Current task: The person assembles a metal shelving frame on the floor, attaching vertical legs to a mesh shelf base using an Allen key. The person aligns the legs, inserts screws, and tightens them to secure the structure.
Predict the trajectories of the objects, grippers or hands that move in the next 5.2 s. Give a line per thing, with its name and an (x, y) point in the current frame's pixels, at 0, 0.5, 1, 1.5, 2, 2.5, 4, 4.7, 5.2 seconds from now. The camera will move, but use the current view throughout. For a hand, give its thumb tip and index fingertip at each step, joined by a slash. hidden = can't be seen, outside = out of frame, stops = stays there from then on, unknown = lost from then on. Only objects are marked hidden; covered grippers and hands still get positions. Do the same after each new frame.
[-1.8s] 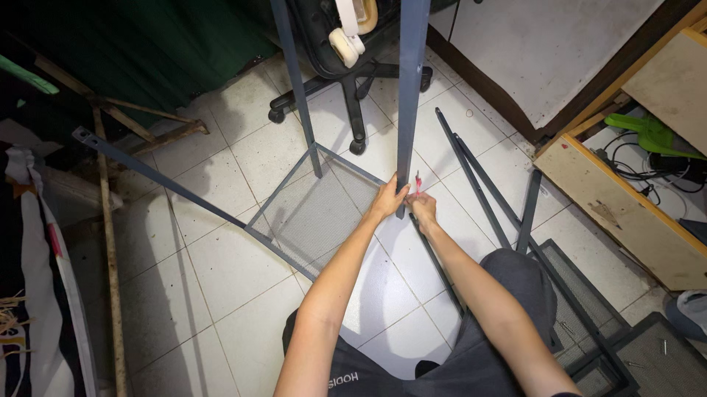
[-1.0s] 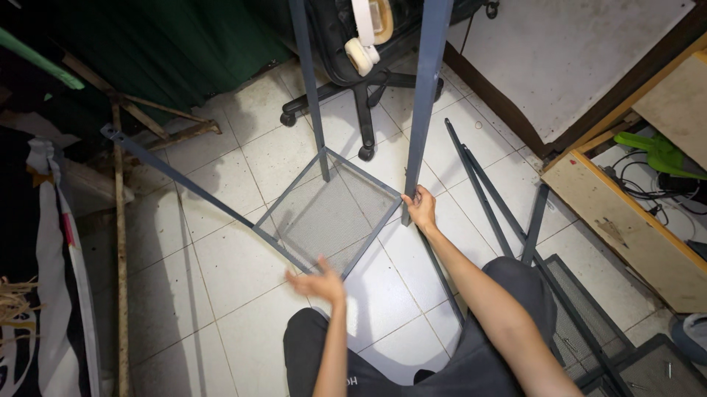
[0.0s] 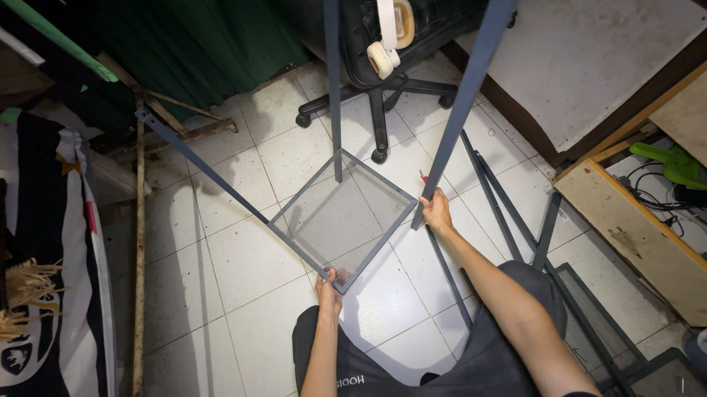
gray mesh shelf with two attached legs: (344, 219) (343, 219) (343, 216) (346, 216) (347, 217) (352, 223) (370, 239) (370, 250) (369, 246)
long gray metal leg: (468, 90) (451, 98) (435, 112) (438, 124) (435, 119) (439, 116) (478, 136) (485, 151) (484, 152)
red-handled screwdriver and Allen key: (425, 182) (424, 185) (437, 208) hidden hidden hidden (503, 240) (512, 261) (512, 262)
left hand: (332, 269)/(331, 267) (332, 269)/(331, 264) (332, 268)/(330, 263) (334, 267)/(333, 262) (338, 268)/(337, 263) (339, 273)/(339, 269) (340, 287)/(342, 284) (337, 291)/(343, 291) (331, 286)/(335, 284)
right hand: (421, 198)/(426, 194) (421, 201)/(426, 199) (427, 211)/(431, 207) (433, 225)/(437, 222) (430, 226)/(432, 223) (435, 227)/(437, 225) (491, 249)/(506, 238) (500, 273)/(515, 263) (499, 277)/(508, 270)

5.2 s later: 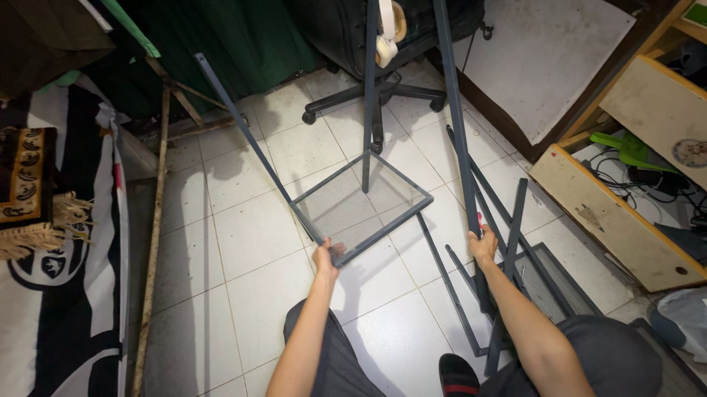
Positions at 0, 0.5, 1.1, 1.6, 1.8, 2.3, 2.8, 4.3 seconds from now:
gray mesh shelf with two attached legs: (360, 206) (347, 206) (344, 207) (328, 203) (329, 203) (332, 206) (322, 201) (325, 204)
red-handled screwdriver and Allen key: (482, 221) (480, 223) (481, 224) (476, 226) (475, 225) (470, 225) stops
left hand: (326, 238)/(330, 239) (305, 235)/(307, 236) (298, 244)/(297, 239) (275, 232)/(275, 229) (277, 234)/(279, 230) (301, 239)/(307, 234) (291, 223)/(287, 220) (295, 263)/(308, 259)
right hand: (470, 233)/(479, 228) (469, 235)/(482, 227) (470, 236)/(483, 228) (466, 236)/(479, 228) (464, 236)/(475, 229) (459, 236)/(469, 230) (458, 238)/(471, 232) (457, 238)/(465, 233)

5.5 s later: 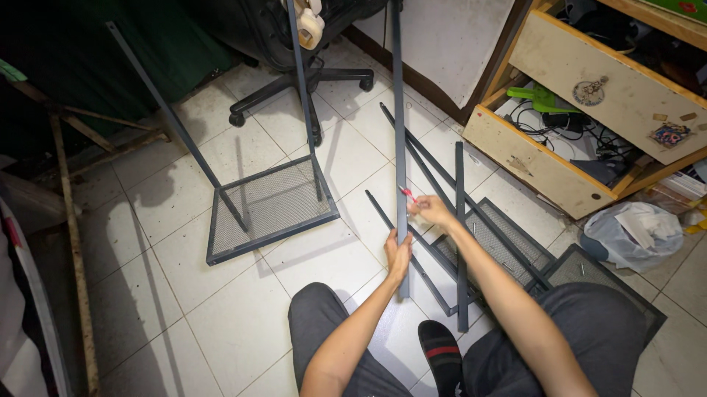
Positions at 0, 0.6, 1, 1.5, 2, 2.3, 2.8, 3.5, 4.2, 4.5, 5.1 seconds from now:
long gray metal leg: (400, 149) (387, 149) (378, 162) (380, 178) (382, 204) (393, 202) (400, 200) stops
red-handled screwdriver and Allen key: (409, 195) (402, 201) (422, 229) (440, 238) (434, 232) (431, 230) (429, 229) (418, 220) (343, 140) (338, 151) (342, 122)
left hand: (411, 233)/(409, 234) (392, 233)/(391, 234) (379, 233)/(376, 230) (377, 247)/(372, 243) (385, 265)/(380, 266) (392, 254)/(387, 249) (411, 269)/(398, 257) (375, 258)/(356, 253) (289, 265)/(292, 260) (268, 280)/(273, 274) (127, 226)/(127, 221)
right hand: (408, 207)/(411, 210) (407, 217)/(409, 211) (424, 244)/(426, 241) (447, 246)/(445, 239) (435, 239)/(440, 240) (435, 241)/(435, 234) (433, 245)/(433, 236) (418, 233)/(417, 228) (355, 159)/(348, 152) (346, 165)/(343, 161) (348, 133)/(344, 140)

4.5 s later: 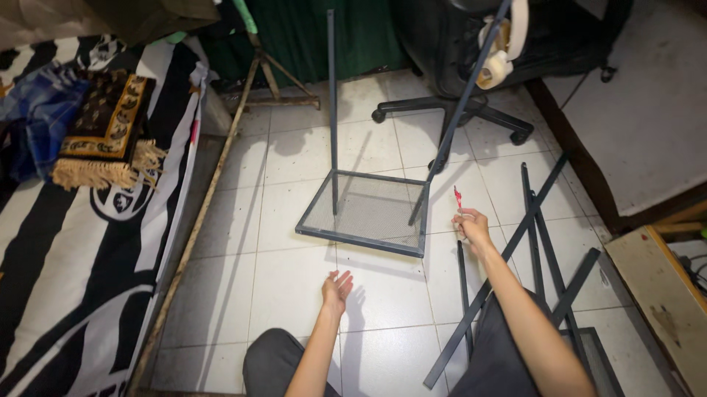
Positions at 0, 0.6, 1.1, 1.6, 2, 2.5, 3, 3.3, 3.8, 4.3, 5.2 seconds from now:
red-handled screwdriver and Allen key: (458, 200) (483, 181) outside hidden hidden hidden hidden hidden hidden hidden hidden
left hand: (331, 274)/(337, 271) (263, 189)/(264, 183) outside unknown
right hand: (459, 217)/(459, 211) (482, 195)/(474, 199) outside unknown

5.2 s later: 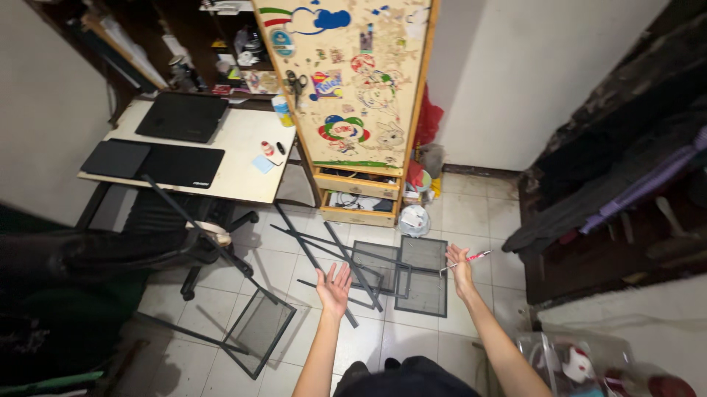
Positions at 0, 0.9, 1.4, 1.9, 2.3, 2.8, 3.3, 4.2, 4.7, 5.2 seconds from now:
red-handled screwdriver and Allen key: (474, 258) (437, 271) (449, 284) (456, 309) (460, 315) (424, 292) (360, 284) (279, 297) (253, 281) (223, 268)
left hand: (316, 271)/(335, 263) (340, 277)/(352, 273) (353, 293)/(361, 289) (360, 301)/(372, 299) (361, 306)/(373, 303) (329, 311)/(336, 306) (295, 335)/(303, 326) outside/(263, 396) (248, 387)/outside (250, 370)/(255, 363)
right hand: (467, 248)/(452, 246) (432, 265)/(425, 260) (444, 281)/(442, 277) (450, 305)/(447, 298) (455, 310)/(451, 306) (417, 290)/(412, 287) (353, 282)/(346, 284) (274, 298)/(268, 302) (250, 283)/(252, 284) (224, 280)/(226, 267)

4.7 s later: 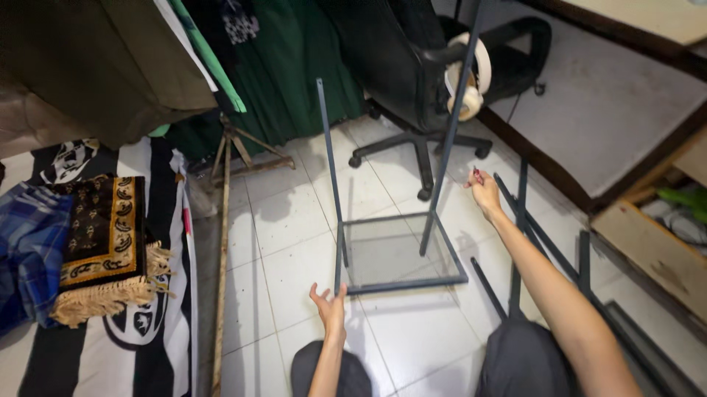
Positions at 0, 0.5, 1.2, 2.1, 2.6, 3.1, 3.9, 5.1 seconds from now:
gray mesh shelf with two attached legs: (398, 253) (394, 249) (395, 273) (395, 276) (390, 273) (401, 280) (408, 261) (403, 262)
red-handled screwdriver and Allen key: (477, 176) (450, 134) (436, 147) (441, 139) (440, 135) (442, 132) (447, 162) (491, 242)
left hand: (344, 287)/(316, 286) (365, 272)/(372, 273) (375, 309)/(373, 302) (371, 312)/(377, 311) (320, 307)/(333, 306) (346, 302)/(352, 310) (364, 280)/(355, 282) (350, 287)/(354, 285)
right hand: (472, 174)/(469, 180) (436, 148)/(453, 137) (438, 149)/(445, 144) (444, 144)/(452, 128) (445, 143)/(453, 132) (441, 142)/(450, 128) (454, 167)/(454, 161) (485, 247)/(500, 252)

